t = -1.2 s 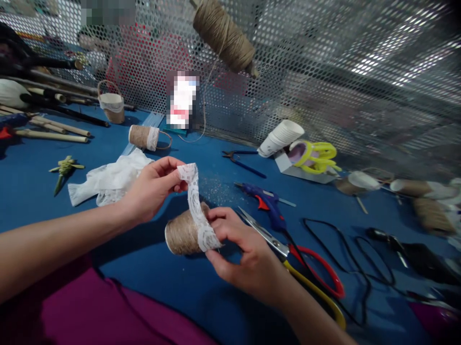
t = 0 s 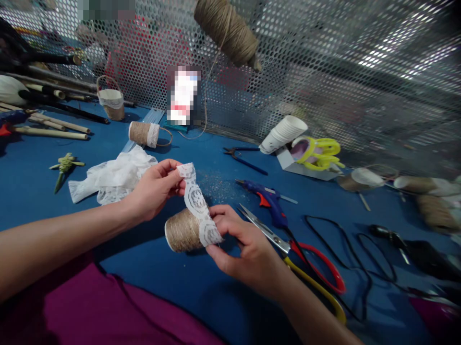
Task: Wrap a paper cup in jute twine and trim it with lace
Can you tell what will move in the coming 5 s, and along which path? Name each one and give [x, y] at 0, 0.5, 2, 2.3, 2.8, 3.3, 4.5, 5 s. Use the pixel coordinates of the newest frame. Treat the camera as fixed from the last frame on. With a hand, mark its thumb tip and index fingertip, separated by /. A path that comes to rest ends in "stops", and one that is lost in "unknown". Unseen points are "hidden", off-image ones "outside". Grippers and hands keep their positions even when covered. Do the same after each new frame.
twine-wrapped paper cup: [188, 230] [184, 236] [202, 201] [206, 208] [209, 213] [205, 222] [201, 237] [200, 243]
white lace strip: [197, 204] [196, 217] [220, 197] [223, 203] [221, 204] [209, 213] [210, 221] [215, 226]
left hand: [187, 170]/[183, 173] [199, 183]/[190, 185] [208, 206]/[209, 192] [214, 232]/[206, 188] [213, 226]/[209, 185] [205, 204]/[209, 188] [205, 202]/[200, 204] [211, 204]/[208, 213]
right hand: [210, 242]/[211, 248] [208, 251]/[210, 265] [221, 228]/[218, 216] [220, 220]/[220, 211] [221, 227]/[221, 231] [217, 231]/[219, 239] [218, 241]/[223, 246] [216, 245]/[223, 249]

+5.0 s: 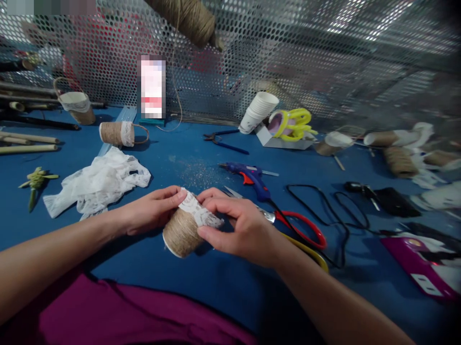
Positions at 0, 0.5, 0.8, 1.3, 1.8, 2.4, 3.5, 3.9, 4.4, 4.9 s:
twine-wrapped paper cup: [185, 230] [182, 208] [185, 211] [180, 210] [179, 211] [185, 198] [179, 196] [177, 195] [177, 192] [180, 186]
white lace strip: [198, 211] [192, 191] [193, 193] [192, 195] [191, 194] [187, 201] [189, 189] [196, 200] stops
left hand: [191, 192]/[192, 201] [180, 172]/[198, 198] [183, 178]/[199, 195] [174, 173]/[200, 204] [176, 175]/[203, 205] [178, 189]/[181, 172] [195, 203]/[186, 178] [182, 176]/[189, 185] [182, 173]/[189, 180] [183, 178]/[179, 179]
right hand: [200, 229]/[206, 231] [203, 202]/[199, 193] [198, 206]/[198, 205] [197, 211]/[199, 202] [201, 206]/[200, 191] [191, 218]/[198, 195] [200, 207]/[198, 208] [206, 212]/[202, 213] [254, 162]/[256, 160] [253, 181]/[259, 187]

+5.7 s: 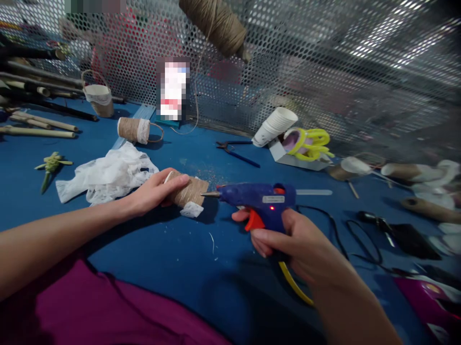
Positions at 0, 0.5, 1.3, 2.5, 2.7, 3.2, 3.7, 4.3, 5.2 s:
blue hot glue gun: [261, 200] [264, 222] hidden [262, 218] [262, 216] [264, 218] [267, 216] [261, 207] [257, 220]
right hand: [246, 227]/[235, 216] [243, 228]/[241, 226] unknown

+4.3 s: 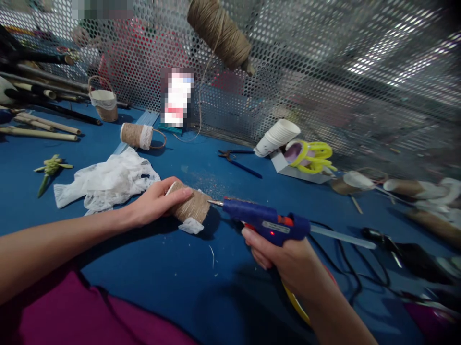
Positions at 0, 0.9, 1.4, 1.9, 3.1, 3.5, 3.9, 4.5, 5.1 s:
blue hot glue gun: [265, 221] [261, 235] [267, 224] [272, 232] [264, 231] [269, 225] [276, 225] [276, 229] [279, 225]
left hand: [193, 189]/[185, 197] [190, 181]/[182, 194] [192, 187]/[186, 196] [192, 190]/[188, 194] [192, 189]/[188, 193] [192, 193]/[191, 192] [193, 195]/[191, 189] stops
right hand: [240, 228]/[256, 249] [237, 241]/[246, 255] [244, 233]/[262, 258] [247, 240]/[260, 261] [242, 237]/[255, 255] [244, 228]/[257, 252] [250, 232]/[267, 256] [249, 235]/[271, 263] [252, 232]/[275, 261]

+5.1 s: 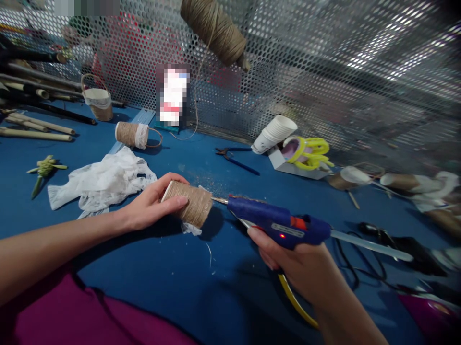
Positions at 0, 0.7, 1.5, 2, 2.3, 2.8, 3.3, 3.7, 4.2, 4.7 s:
twine-wrapped paper cup: [188, 203] [188, 205] [190, 206] [189, 203] [190, 206] [189, 204] [188, 200] [188, 197] [184, 193] [187, 190]
white lace strip: [192, 229] [192, 231] [193, 230] [193, 228] [193, 231] [193, 230] [194, 227] [195, 220] [191, 215] [198, 212]
blue hot glue gun: [274, 222] [274, 220] [272, 217] [275, 218] [277, 219] [276, 222] [271, 228] [266, 232] [278, 223] [276, 192]
left hand: [188, 197]/[188, 188] [189, 200]/[189, 189] [188, 207]/[189, 187] [186, 204]/[188, 184] [187, 209]/[189, 186] [187, 203]/[188, 185] [188, 189]/[186, 189] [185, 182]/[183, 193] [181, 176]/[179, 191] [183, 183]/[180, 183]

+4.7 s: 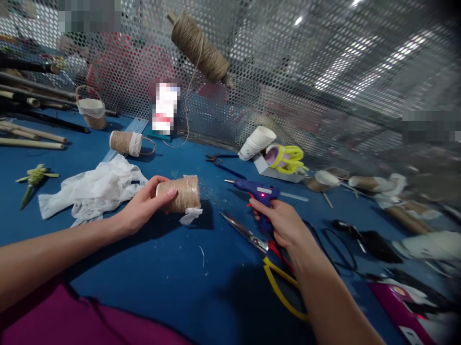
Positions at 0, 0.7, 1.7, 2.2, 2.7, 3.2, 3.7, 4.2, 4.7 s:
twine-wrapped paper cup: [180, 195] [182, 201] [192, 222] [190, 229] [188, 238] [182, 237] [180, 239] [180, 241] [180, 244]
white lace strip: [191, 216] [195, 214] [203, 219] [200, 228] [198, 221] [196, 222] [192, 229] [191, 232] [190, 239]
blue hot glue gun: [260, 195] [248, 201] stops
left hand: [176, 188]/[173, 188] [181, 184]/[180, 197] [181, 236]/[196, 224] [187, 235]/[193, 233] [185, 211]/[182, 214] [186, 204]/[179, 208] [187, 207]/[178, 213] [190, 210]/[179, 216] [190, 214]/[184, 215]
right hand: [246, 198]/[253, 204] [214, 223]/[205, 208] [200, 231]/[194, 222] [197, 238]/[192, 233] [200, 236]/[195, 239] [198, 249]/[201, 257] [195, 254]/[201, 266] [194, 258]/[200, 271] [192, 263]/[197, 277]

